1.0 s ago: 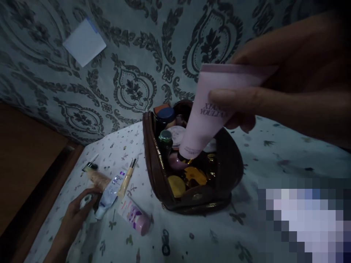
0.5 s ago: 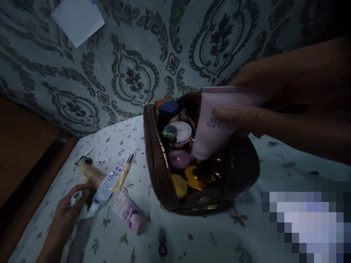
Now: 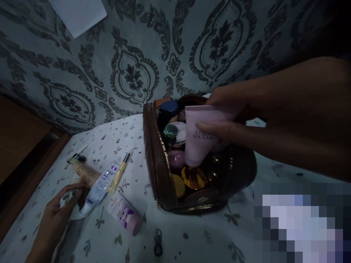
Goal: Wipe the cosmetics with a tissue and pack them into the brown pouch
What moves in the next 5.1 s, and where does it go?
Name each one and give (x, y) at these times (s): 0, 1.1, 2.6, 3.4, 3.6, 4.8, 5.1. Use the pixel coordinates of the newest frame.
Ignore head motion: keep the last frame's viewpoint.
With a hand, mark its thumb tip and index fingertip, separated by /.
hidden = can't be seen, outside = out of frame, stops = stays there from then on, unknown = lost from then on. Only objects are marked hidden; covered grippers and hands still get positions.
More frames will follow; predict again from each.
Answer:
large pale pink cosmetic tube: (202, 134) (174, 145) (172, 146) (170, 139) stops
crumpled white tissue: (70, 203) (70, 203) (69, 204) (40, 208) (38, 212) hidden hidden
round olive-brown compact: hidden hidden (82, 193) (82, 193) (82, 193) (104, 239) (84, 223)
left hand: (83, 189)/(83, 187) (82, 189)/(83, 186) (81, 189)/(82, 186) (36, 197)/(48, 189) (31, 199)/(46, 191) outside/(84, 241) (68, 256)/(77, 231)
right hand: (196, 129)/(208, 142) (168, 143)/(185, 157) (164, 132)/(157, 125) unknown

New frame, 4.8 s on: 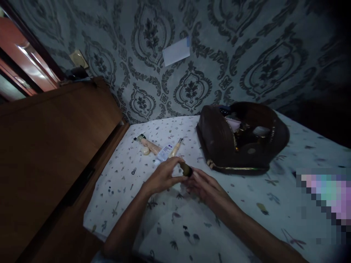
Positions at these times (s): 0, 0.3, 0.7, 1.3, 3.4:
crumpled white tissue: hidden hidden (140, 139) (142, 140) (194, 178)
round olive-brown compact: (186, 169) (162, 167) (168, 174) stops
small greenish jar with dark lid: (141, 138) (141, 138) (143, 138) (149, 137) (216, 175)
left hand: (184, 173)/(183, 161) (164, 174)/(165, 166) (144, 134)/(144, 133) (147, 133)/(147, 134) (196, 182)/(194, 175)
right hand: (192, 171)/(185, 167) (190, 176)/(185, 178) (190, 178)/(185, 180) (185, 178)/(180, 176) (212, 178)/(217, 163)

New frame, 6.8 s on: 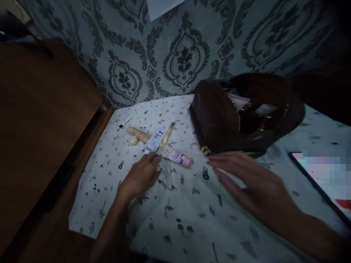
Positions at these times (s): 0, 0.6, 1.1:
left hand: (158, 169)/(164, 157) (181, 170)/(182, 167) (177, 166)/(180, 168)
right hand: (218, 171)/(204, 164) (180, 170)/(175, 166) (181, 176)/(183, 160)

